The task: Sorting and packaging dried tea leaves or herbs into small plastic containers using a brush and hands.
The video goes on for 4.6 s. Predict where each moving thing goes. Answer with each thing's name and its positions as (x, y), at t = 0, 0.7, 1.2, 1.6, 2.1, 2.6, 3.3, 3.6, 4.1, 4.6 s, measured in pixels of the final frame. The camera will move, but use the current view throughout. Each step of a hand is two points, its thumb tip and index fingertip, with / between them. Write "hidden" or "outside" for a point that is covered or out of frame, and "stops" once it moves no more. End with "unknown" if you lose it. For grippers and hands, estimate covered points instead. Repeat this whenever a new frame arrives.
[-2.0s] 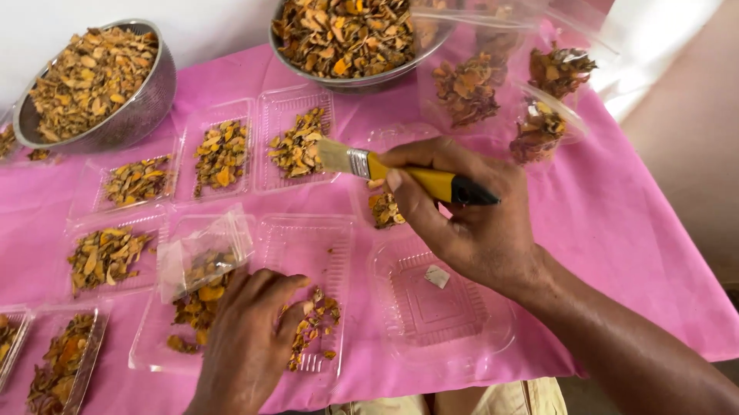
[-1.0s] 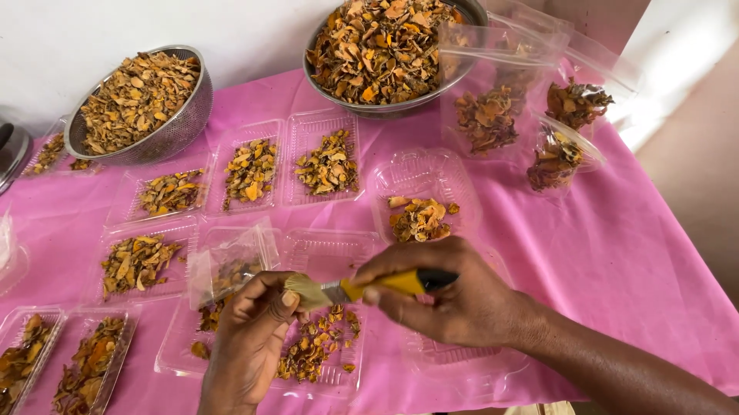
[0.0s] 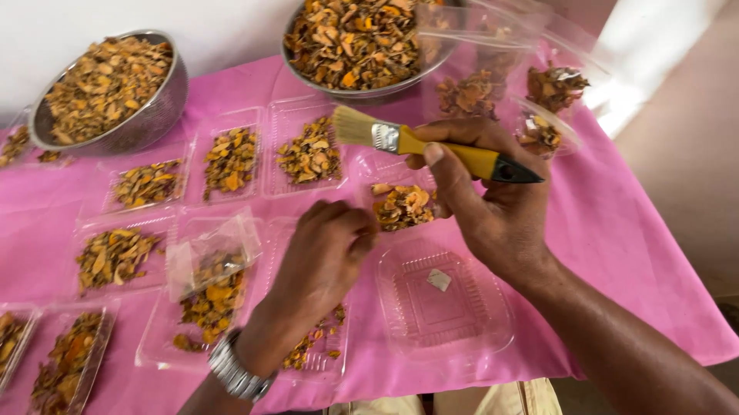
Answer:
yellow-handled paintbrush: (436, 149) (433, 151) (438, 147) (441, 146) (436, 155) (416, 174) (406, 190) (402, 197) (397, 201) (338, 293)
left hand: (376, 238)/(377, 243) (393, 200)/(408, 208) (396, 213)/(412, 224) (388, 207)/(423, 207) (363, 233)/(392, 224) (422, 342)/(403, 293) (306, 351)/(307, 328) (290, 325)/(297, 306) (315, 331)/(330, 313) (322, 399)/(289, 348)
right hand: (434, 152)/(423, 138) (434, 150)/(419, 136) (442, 149)/(425, 132) (442, 143)/(425, 131) (430, 152)/(418, 139) (407, 172)/(398, 161) (395, 190)/(385, 179) (391, 197)/(381, 184) (386, 205)/(376, 189) (338, 297)/(326, 288)

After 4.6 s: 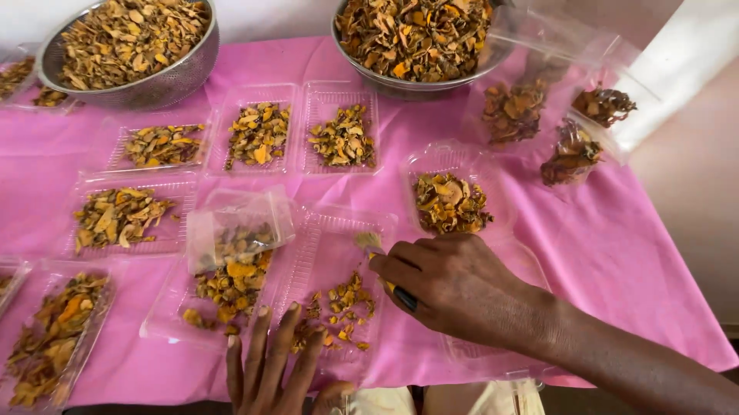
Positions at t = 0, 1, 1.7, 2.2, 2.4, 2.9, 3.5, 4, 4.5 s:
yellow-handled paintbrush: (388, 274) (391, 321) (370, 315) (355, 309) (348, 327) (360, 326) (404, 289) (408, 317) (407, 373)
small heap of dried herb bits: (335, 316) (338, 315) (337, 316) (339, 321) (336, 323) (352, 311) (356, 318) stops
left hand: (351, 383)/(320, 328) (350, 354)/(329, 321) (350, 353)/(326, 322) (339, 355)/(324, 325) (329, 354)/(310, 333) (329, 352)/(302, 335) (324, 332)/(326, 306) (324, 320)/(327, 309) (324, 297)/(323, 306)
right hand: (388, 278)/(377, 267) (382, 331)/(373, 308) (362, 331)/(347, 302) (356, 326)/(338, 305) (350, 349)/(328, 335) (372, 340)/(338, 339) (404, 308)/(380, 286) (405, 335)/(381, 314) (403, 391)/(391, 358)

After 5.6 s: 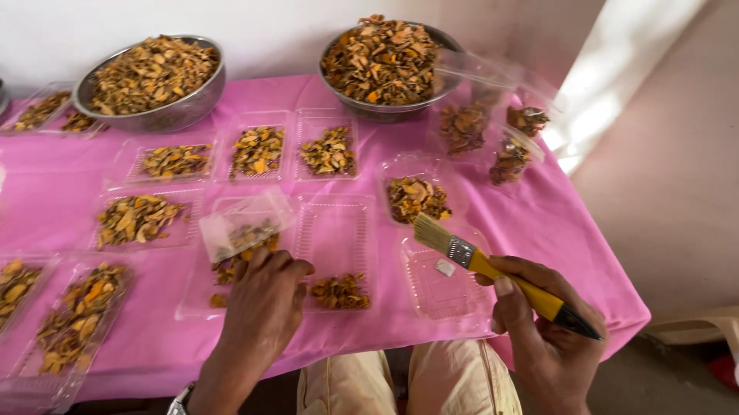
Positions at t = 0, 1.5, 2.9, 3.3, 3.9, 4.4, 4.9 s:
yellow-handled paintbrush: (503, 277) (494, 258) (479, 286) (370, 315) (500, 281) (531, 300) (526, 310)
left hand: (302, 288)/(311, 277) (387, 208)/(390, 209) (323, 291)/(333, 297) (316, 264)/(324, 261) (392, 203)/(398, 210) (325, 276)/(336, 260) (330, 284)/(336, 279)
right hand: (499, 281)/(496, 263) (492, 270)/(492, 249) (476, 302)/(477, 274) (369, 327)/(368, 311) (497, 291)/(502, 266) (533, 305)/(534, 287) (526, 317)/(526, 296)

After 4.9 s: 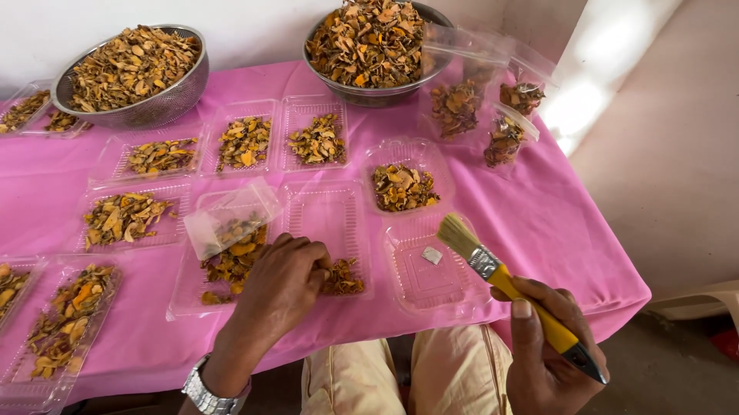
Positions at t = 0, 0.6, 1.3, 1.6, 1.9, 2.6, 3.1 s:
yellow-handled paintbrush: (521, 296) (455, 302) (417, 306) (360, 304) (362, 299) (514, 287) (494, 290)
left hand: (323, 276)/(329, 271) (326, 255)/(334, 243) (318, 258)/(317, 252) (309, 254)/(309, 253) (306, 253)/(308, 248) (359, 218)/(357, 227) (320, 289)/(345, 279)
right hand: (521, 304)/(521, 281) (453, 309)/(453, 287) (415, 313)/(412, 294) (358, 316)/(356, 294) (366, 310)/(360, 292) (514, 290)/(512, 273) (490, 294)/(490, 272)

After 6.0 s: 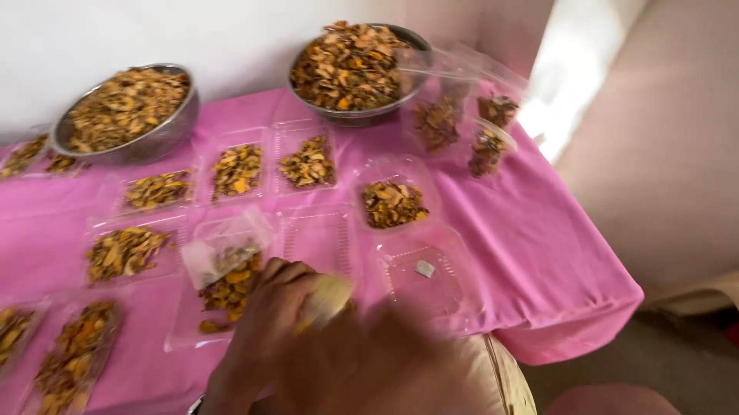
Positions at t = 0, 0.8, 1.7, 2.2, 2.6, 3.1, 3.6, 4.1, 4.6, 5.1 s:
yellow-handled paintbrush: (327, 302) (446, 284) (370, 305) (477, 274) (498, 279) (490, 285) (458, 297) (370, 313) (434, 276) (484, 279)
left hand: (312, 298)/(331, 281) (324, 300)/(327, 297) (309, 267)/(315, 273) (364, 208)/(373, 220) (339, 252)/(346, 245) (334, 310)/(345, 294) (332, 293)/(335, 281) (309, 283)/(315, 271) (348, 240)/(351, 237) (363, 229)/(365, 236)
right hand: (355, 335)/(330, 318) (441, 295)/(429, 271) (368, 317)/(360, 295) (473, 285)/(475, 260) (493, 286)/(495, 265) (484, 293)/(486, 272) (449, 311)/(451, 285) (370, 326)/(364, 303) (430, 293)/(430, 266) (483, 289)/(484, 264)

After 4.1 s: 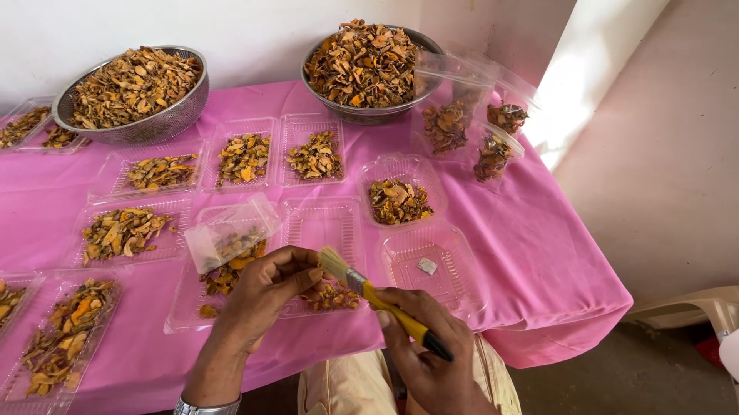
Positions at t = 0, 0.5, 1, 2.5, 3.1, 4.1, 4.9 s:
yellow-handled paintbrush: (385, 303) (449, 272) (497, 277) (493, 284) (486, 283) (460, 265) (496, 274)
left hand: (320, 275)/(326, 264) (360, 236)/(364, 233) (374, 227)/(375, 234) (350, 308)/(352, 300) (348, 293)/(349, 288) (364, 223)/(365, 222) (327, 300)/(325, 272)
right hand: (384, 317)/(380, 294) (444, 288)/(446, 262) (496, 287)/(497, 264) (493, 294)/(492, 272) (485, 292)/(483, 271) (462, 283)/(459, 262) (501, 283)/(497, 264)

